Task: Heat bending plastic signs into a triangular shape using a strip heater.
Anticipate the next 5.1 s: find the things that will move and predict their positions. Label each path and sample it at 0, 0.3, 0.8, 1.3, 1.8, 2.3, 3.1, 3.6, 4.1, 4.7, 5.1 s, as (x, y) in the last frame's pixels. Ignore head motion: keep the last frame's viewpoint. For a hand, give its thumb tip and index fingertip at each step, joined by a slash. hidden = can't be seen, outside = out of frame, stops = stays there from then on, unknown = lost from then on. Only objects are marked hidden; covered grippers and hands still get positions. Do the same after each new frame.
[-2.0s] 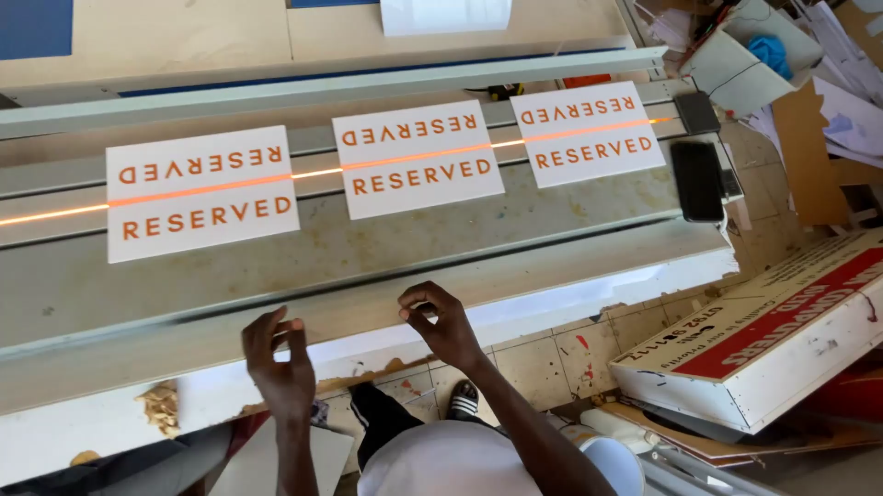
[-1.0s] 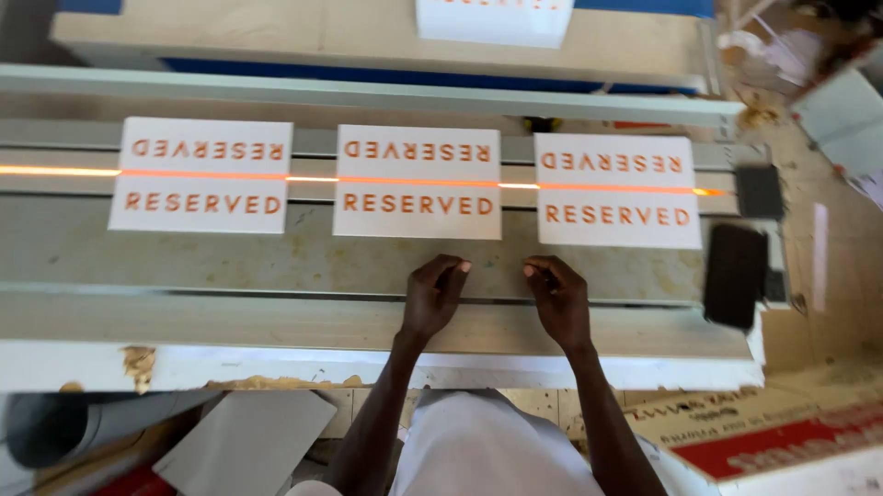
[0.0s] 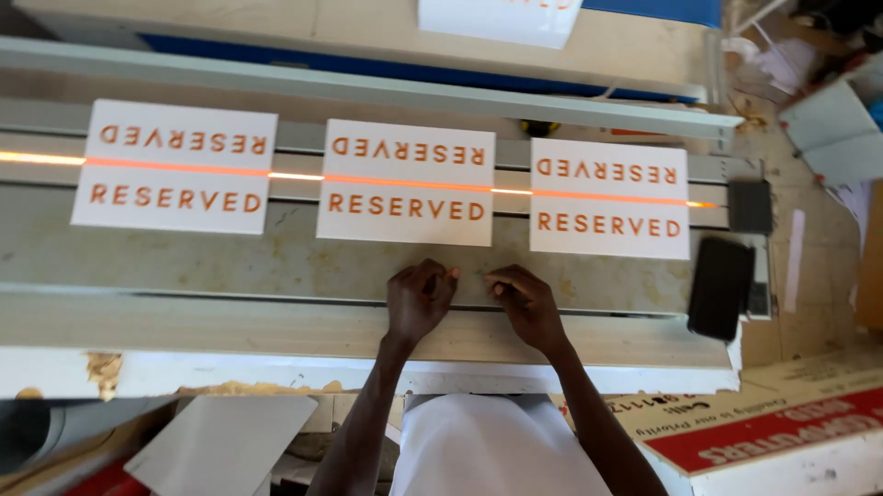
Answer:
left hand: (454, 270)/(445, 282) (466, 267)/(458, 266) (633, 257)/(629, 247) (634, 249)/(622, 222) (640, 254)/(619, 223) (637, 251)/(617, 223) (643, 249)/(618, 221) (642, 252)/(617, 223) (634, 255)/(616, 227) (636, 219)/(630, 156) (636, 220)/(626, 154)
right hand: (497, 286)/(484, 277) (518, 296)/(506, 286) (675, 282)/(663, 269) (633, 207)/(625, 179) (608, 187)/(610, 136) (607, 185)/(617, 137) (609, 184)/(605, 143) (601, 187)/(603, 143) (642, 239)/(648, 199) (637, 242)/(641, 202) (659, 240)/(671, 206)

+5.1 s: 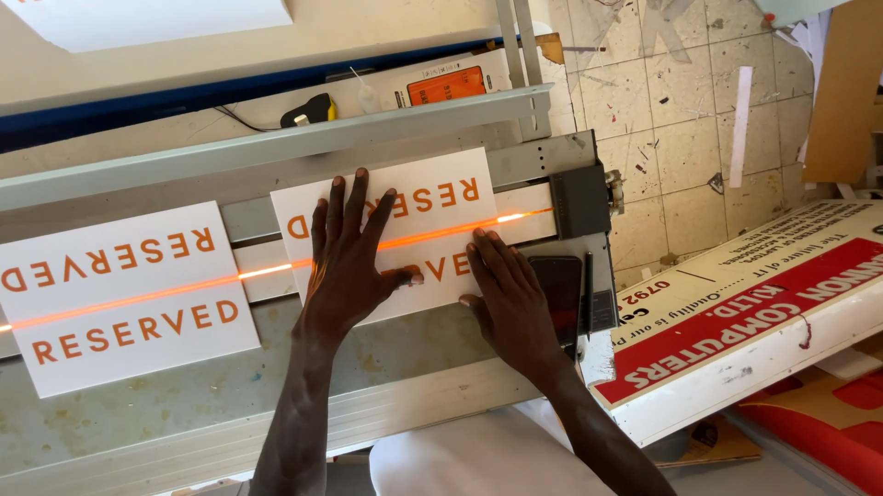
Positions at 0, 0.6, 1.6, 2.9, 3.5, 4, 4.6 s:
left hand: (426, 276)/(395, 191) (427, 279)/(396, 189) (427, 280)/(396, 189) (449, 305)/(433, 259) stops
right hand: (458, 294)/(465, 248) (457, 294)/(467, 248) (459, 293)/(467, 247) (463, 223)/(451, 177) (461, 203)/(436, 165) (464, 195)/(437, 164) (467, 195)/(433, 164)

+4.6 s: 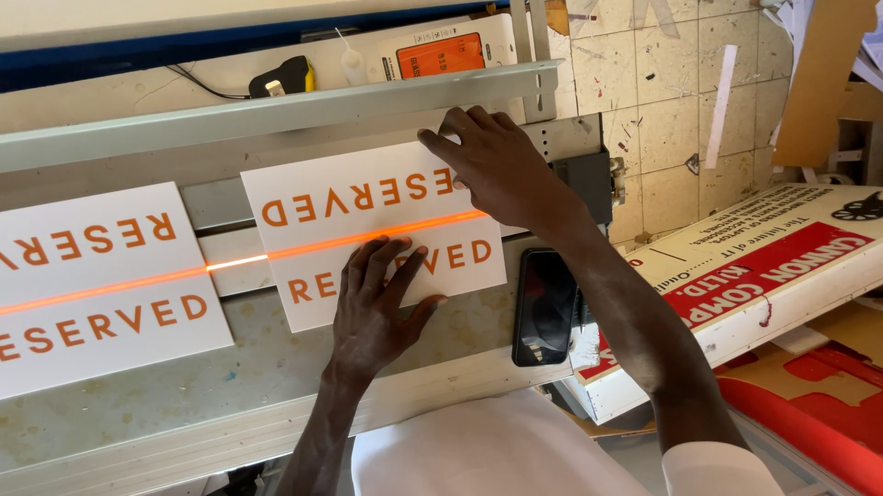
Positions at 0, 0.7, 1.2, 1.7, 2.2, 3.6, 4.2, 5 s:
left hand: (445, 296)/(426, 251) (434, 296)/(421, 253) (282, 298)/(268, 289) (289, 292)/(273, 275) (282, 294)/(267, 278) (286, 294)/(268, 275) (284, 295)/(271, 267) (289, 293)/(276, 265)
right hand: (464, 179)/(428, 144) (468, 253)/(462, 182) (496, 231)/(499, 201) (495, 232)/(494, 205) (493, 234)/(495, 207) (497, 234)/(499, 206) (496, 234)/(496, 206) (499, 232)/(506, 196)

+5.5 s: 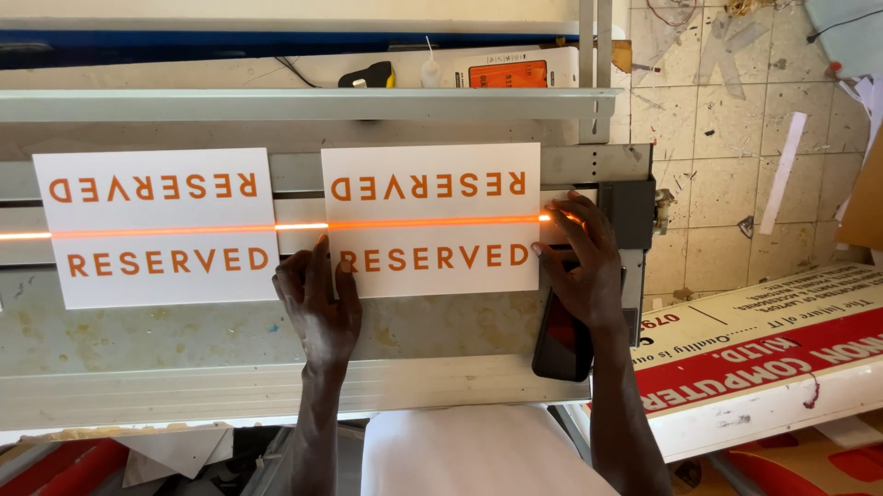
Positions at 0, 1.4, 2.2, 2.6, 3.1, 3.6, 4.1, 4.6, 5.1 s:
left hand: (339, 264)/(328, 240) (440, 261)/(432, 232) (427, 267)/(385, 217) (423, 273)/(387, 221) (358, 361)/(390, 301) (358, 330)/(440, 299) (477, 436)/(502, 361) (457, 384)/(482, 316) (464, 282)/(449, 252)
right hand: (535, 241)/(547, 208) (528, 237)/(539, 209) (467, 264)/(474, 208) (574, 258)/(583, 258) (571, 317)/(511, 270) outside/(392, 396) (509, 358)/(457, 278) (458, 378)/(450, 323) (473, 230)/(475, 196)

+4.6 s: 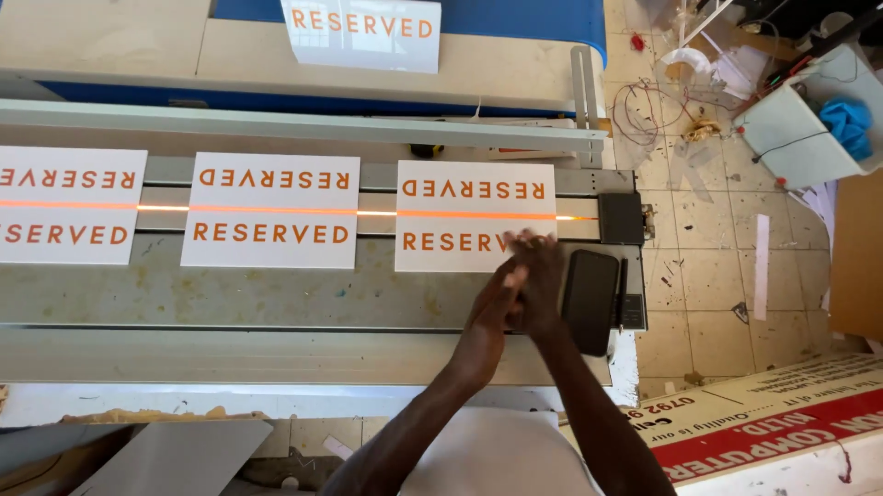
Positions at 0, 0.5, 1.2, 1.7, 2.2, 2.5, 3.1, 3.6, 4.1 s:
left hand: (516, 270)/(528, 245) (504, 255)/(492, 233) (498, 268)/(486, 235) (500, 262)/(483, 225) (499, 267)/(485, 226) stops
right hand: (506, 310)/(502, 255) (513, 210)/(515, 186) (489, 168)/(477, 155) (503, 193)/(491, 167) stops

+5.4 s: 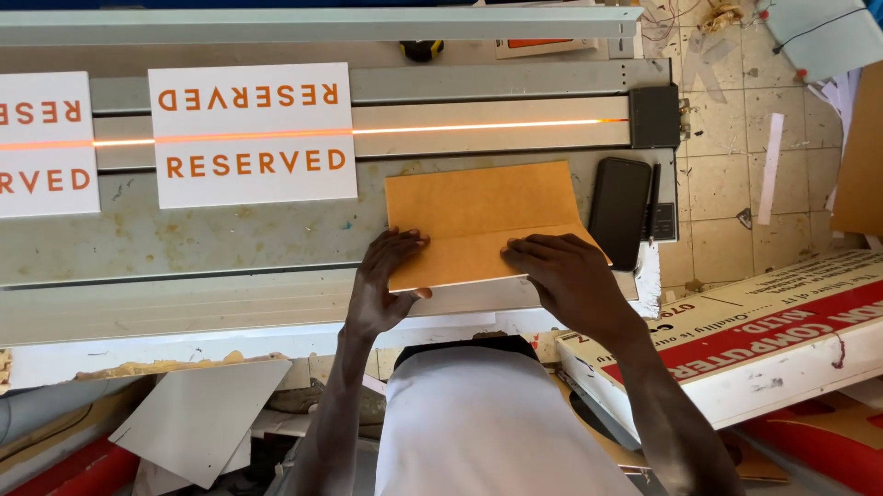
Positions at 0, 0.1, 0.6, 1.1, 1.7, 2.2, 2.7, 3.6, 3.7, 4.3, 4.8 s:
white plastic RESERVED sign: (490, 227) (487, 227) (476, 222) (476, 220) (484, 213) (484, 195) (483, 196) (478, 259) (481, 268) (513, 295) (489, 299)
left hand: (441, 295)/(422, 247) (438, 291)/(423, 246) (430, 264)/(419, 239) (427, 240)/(423, 237) (470, 253)/(458, 192) (463, 226)/(463, 200) (458, 218)/(463, 198) (445, 274)/(461, 258) (449, 288)/(469, 264) (410, 320)/(411, 302) (380, 305)/(387, 298)
right hand: (534, 274)/(505, 258) (532, 271)/(502, 256) (525, 253)/(496, 242) (522, 231)/(503, 229) (516, 217)/(498, 212) (508, 218)/(489, 193) (505, 217)/(484, 175) (506, 285)/(490, 244) (511, 295)/(491, 254) (544, 339)/(543, 305) (513, 343)/(514, 319)

